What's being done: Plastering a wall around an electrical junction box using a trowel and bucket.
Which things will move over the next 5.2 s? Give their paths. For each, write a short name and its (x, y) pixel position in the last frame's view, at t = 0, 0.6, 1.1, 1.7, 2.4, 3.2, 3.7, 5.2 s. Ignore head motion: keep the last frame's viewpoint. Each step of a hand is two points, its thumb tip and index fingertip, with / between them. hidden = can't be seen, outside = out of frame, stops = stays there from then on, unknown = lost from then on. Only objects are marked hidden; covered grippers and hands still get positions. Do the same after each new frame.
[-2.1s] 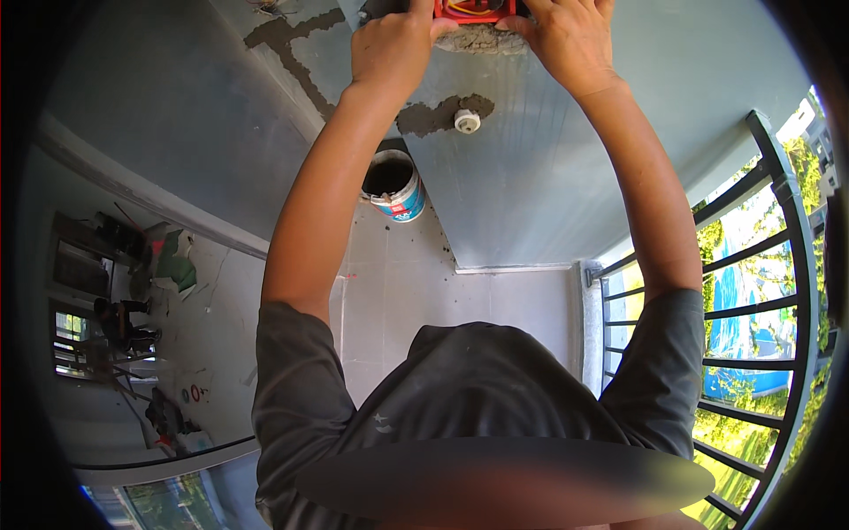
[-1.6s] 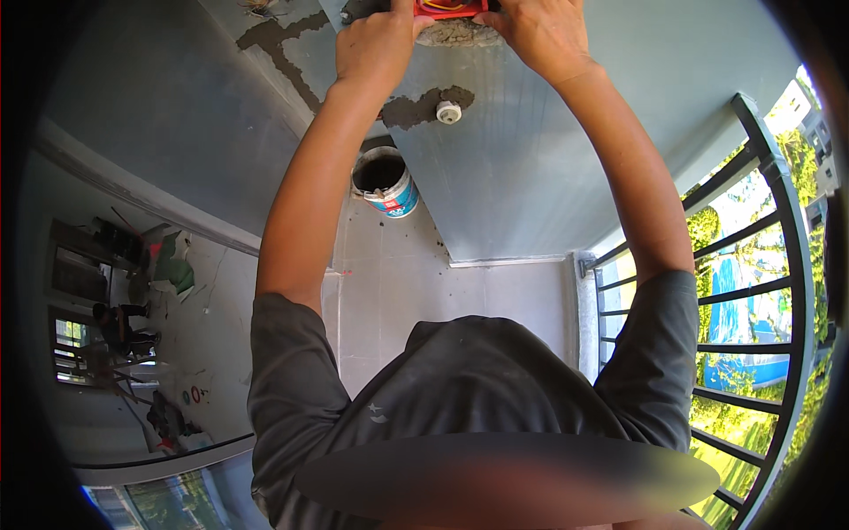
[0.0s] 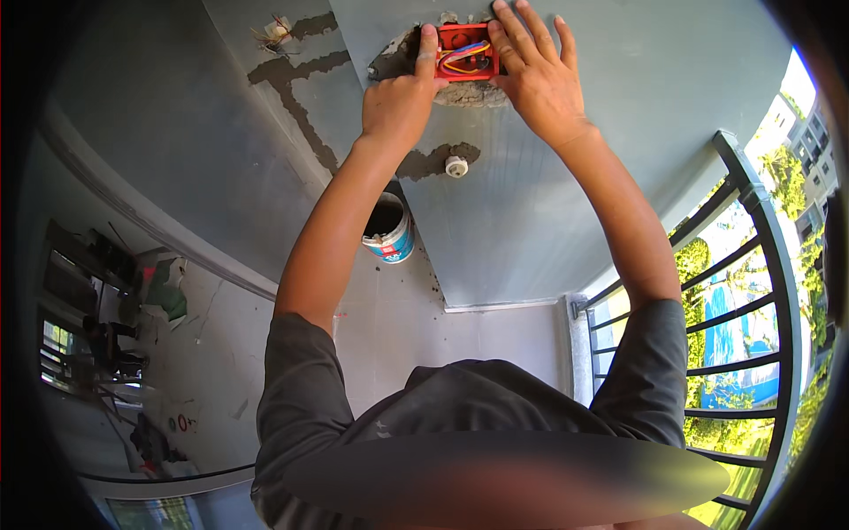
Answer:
red junction box with wires: (466, 52) (464, 52) (466, 55) (476, 70) (486, 70) (479, 70) (484, 67) (460, 54)
left hand: (447, 87)/(428, 31) (447, 82)/(429, 31) (452, 55)/(454, 42) (478, 79)/(466, 26) (477, 65)/(470, 36) (481, 65)/(463, 35) (475, 58)/(458, 40) (443, 84)/(431, 37)

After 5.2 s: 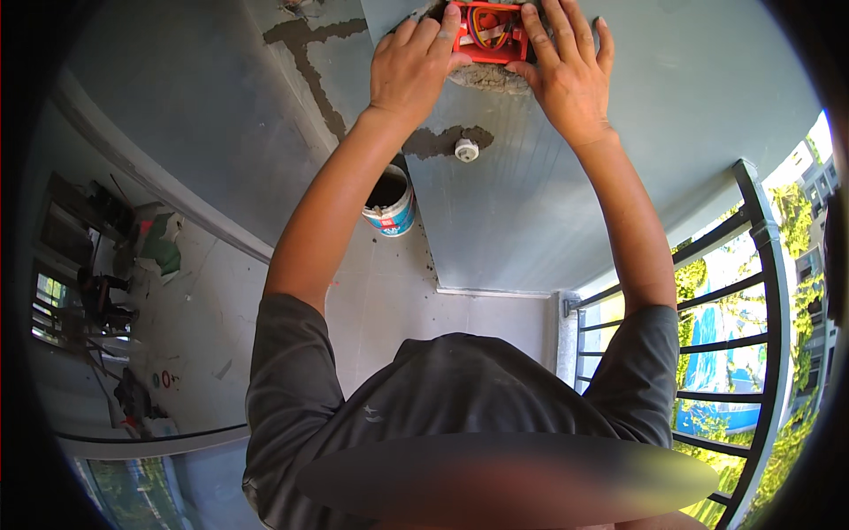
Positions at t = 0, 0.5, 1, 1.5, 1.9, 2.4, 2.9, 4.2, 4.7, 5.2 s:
red junction box with wires: (488, 33) (495, 32) (498, 37) (493, 48) (489, 51) (490, 52) (492, 50) (480, 44) (472, 48) (468, 53)
left hand: (465, 62)/(460, 11) (473, 61)/(468, 12) (471, 58)/(462, 6) (462, 57)/(460, 1) (465, 56)/outside (464, 55)/outside (464, 54)/outside (470, 50)/outside (461, 38)/outside (455, 33)/outside
right hand: (524, 65)/(533, 4) (524, 63)/(539, 8) (529, 62)/(537, 2) (529, 66)/(535, 4) (530, 67)/(540, 5) (530, 53)/(535, 6) (532, 52)/(533, 4) (495, 63)/(509, 26) (480, 51)/(500, 6) (480, 41)/(490, 6)

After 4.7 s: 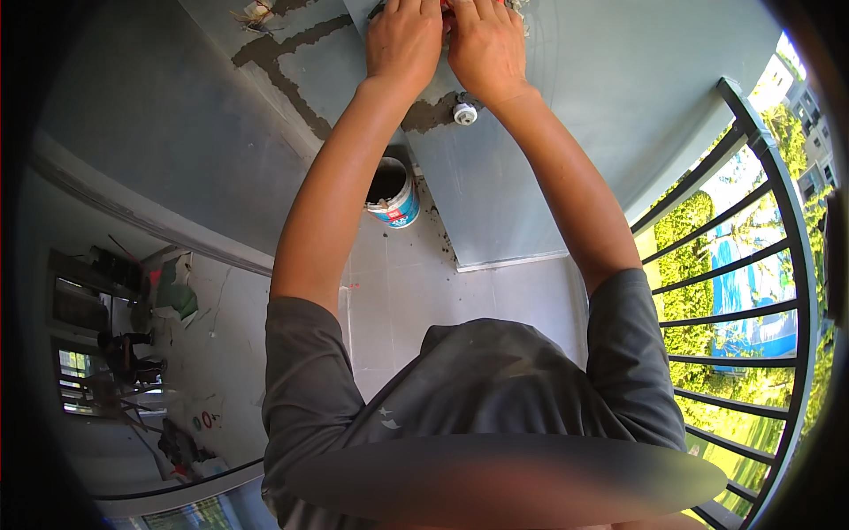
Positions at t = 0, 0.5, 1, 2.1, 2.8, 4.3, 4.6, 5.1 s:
red junction box with wires: (447, 16) (442, 23) (437, 30) (453, 10) stops
left hand: (434, 9)/outside (428, 6)/outside (427, 12)/outside (442, 28)/outside (437, 24)/outside (441, 23)/outside (439, 24)/outside (441, 29)/outside
right hand: (456, 17)/outside (453, 8)/outside (454, 10)/outside (477, 31)/outside (461, 26)/outside (492, 42)/(475, 4) (494, 39)/(480, 7) (498, 20)/outside

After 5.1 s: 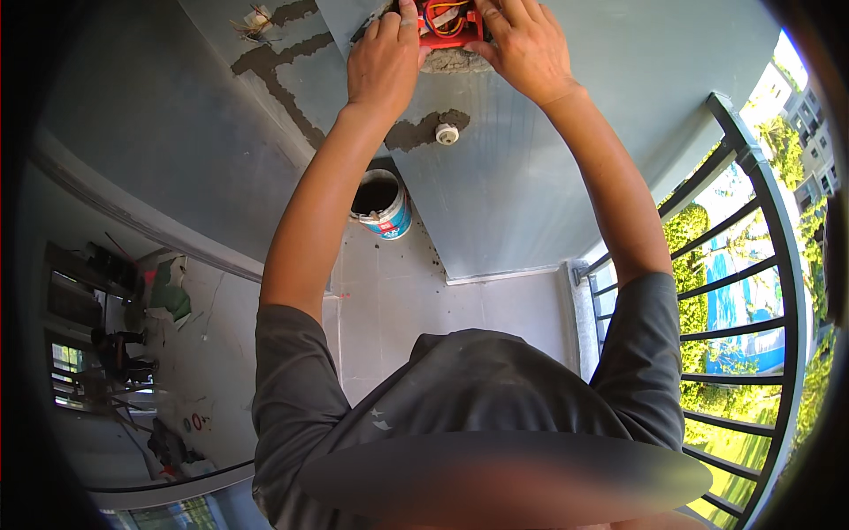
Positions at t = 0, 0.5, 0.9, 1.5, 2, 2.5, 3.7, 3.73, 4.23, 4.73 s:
red junction box with wires: (448, 21) (448, 32) (446, 34) (444, 35) (499, 32) hidden hidden hidden hidden hidden
wide rectangular trowel: hidden hidden hidden hidden hidden hidden (363, 212) (361, 210) (354, 232) (358, 243)
left hand: (426, 49)/(408, 2) (424, 43)/outside (414, 40)/outside (423, 40)/outside (357, 328)/(362, 327) (317, 296)/(330, 300) (353, 222)/(357, 229) (351, 220)/(355, 227) (344, 239)/(347, 243) (349, 248)/(352, 252)
right hand: (479, 40)/outside (482, 31)/outside (504, 22)/outside (489, 29)/outside (509, 272)/(507, 271) (418, 282)/(417, 267) (385, 210)/(391, 216) (386, 206)/(392, 214) (404, 201)/(408, 203) (403, 199)/(407, 202)

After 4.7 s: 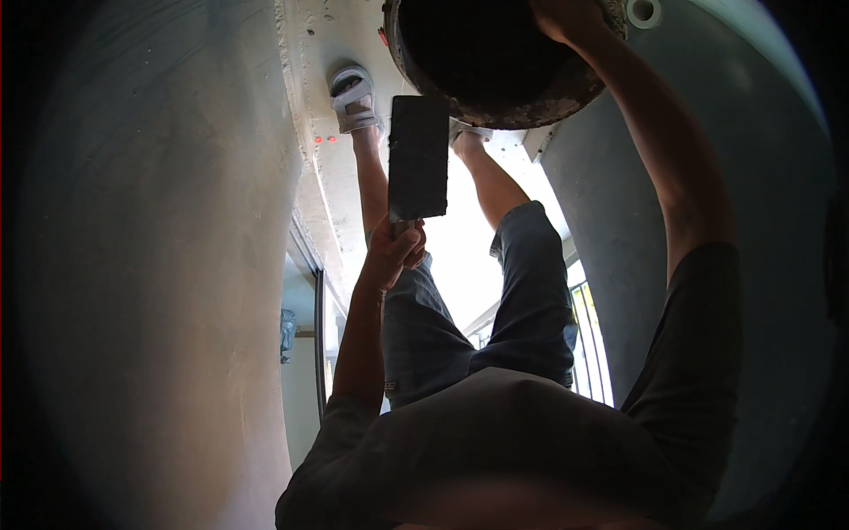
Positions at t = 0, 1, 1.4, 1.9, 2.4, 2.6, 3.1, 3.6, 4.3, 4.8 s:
wide rectangular trowel: (418, 162) (354, 179) outside hidden hidden hidden hidden hidden outside (595, 506)
narrow trowel with wooden handle: hidden (527, 89) (687, 444) outside hidden hidden hidden outside (575, 496) (616, 480)
left hand: (418, 229)/(424, 228) (407, 245)/(401, 259) (545, 490)/(520, 476) outside outside outside outside outside (561, 500)/(558, 499) (584, 485)/(578, 480)
right hand: (550, 8)/(552, 12) (582, 147)/(593, 125) (603, 425)/(649, 439) (596, 525)/(620, 523) outside (661, 525)/(635, 515) unknown

